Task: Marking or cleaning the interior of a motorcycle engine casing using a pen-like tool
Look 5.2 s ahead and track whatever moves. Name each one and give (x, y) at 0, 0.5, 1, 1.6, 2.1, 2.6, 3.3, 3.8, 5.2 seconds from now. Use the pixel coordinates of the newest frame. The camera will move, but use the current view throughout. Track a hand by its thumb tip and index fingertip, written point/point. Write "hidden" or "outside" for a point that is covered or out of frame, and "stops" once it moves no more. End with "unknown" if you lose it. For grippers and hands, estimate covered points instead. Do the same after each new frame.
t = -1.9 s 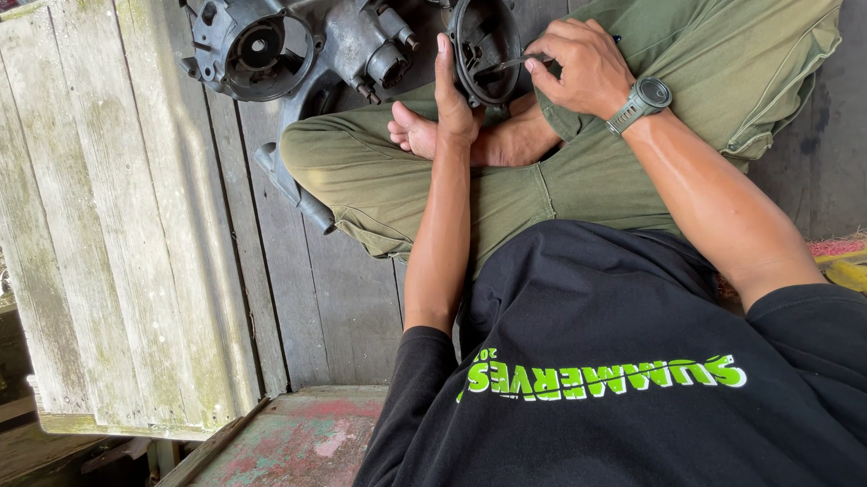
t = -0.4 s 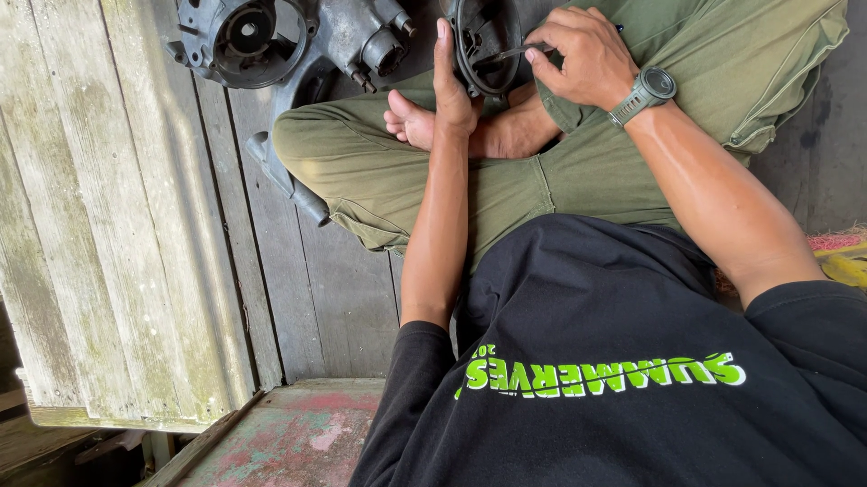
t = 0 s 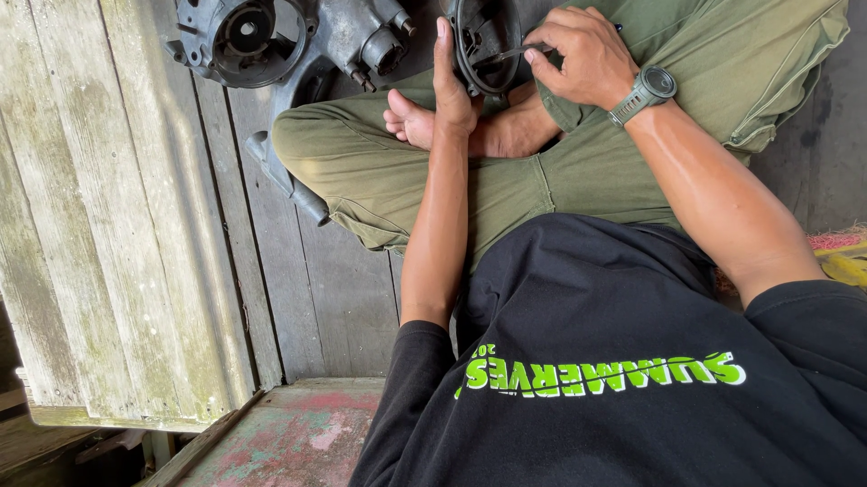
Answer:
left hand: (438, 24)/(480, 3) (439, 24)/(481, 3) (441, 24)/(480, 0) (441, 24)/(477, 2) (443, 24)/(475, 2) (444, 25)/(474, 2) (443, 25)/(469, 1) (443, 27)/(462, 1) (453, 26)/(480, 7)

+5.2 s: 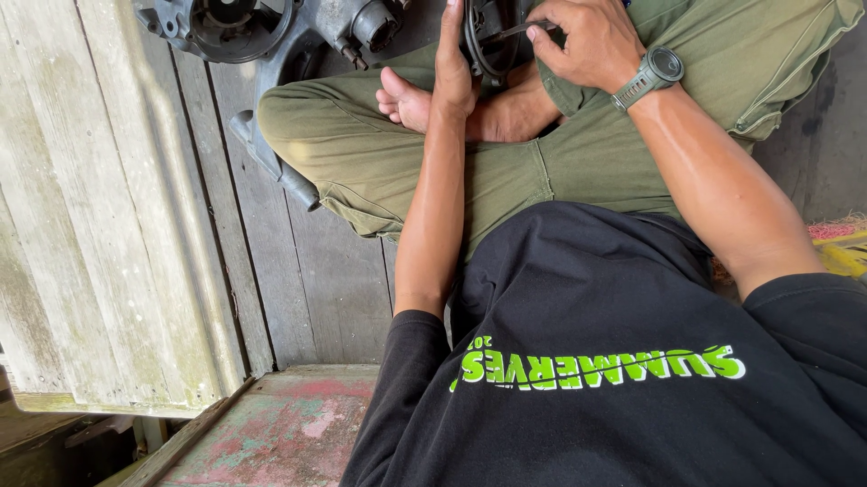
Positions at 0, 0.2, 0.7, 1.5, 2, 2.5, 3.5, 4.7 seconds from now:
left hand: outside (447, 1)/outside outside outside stops

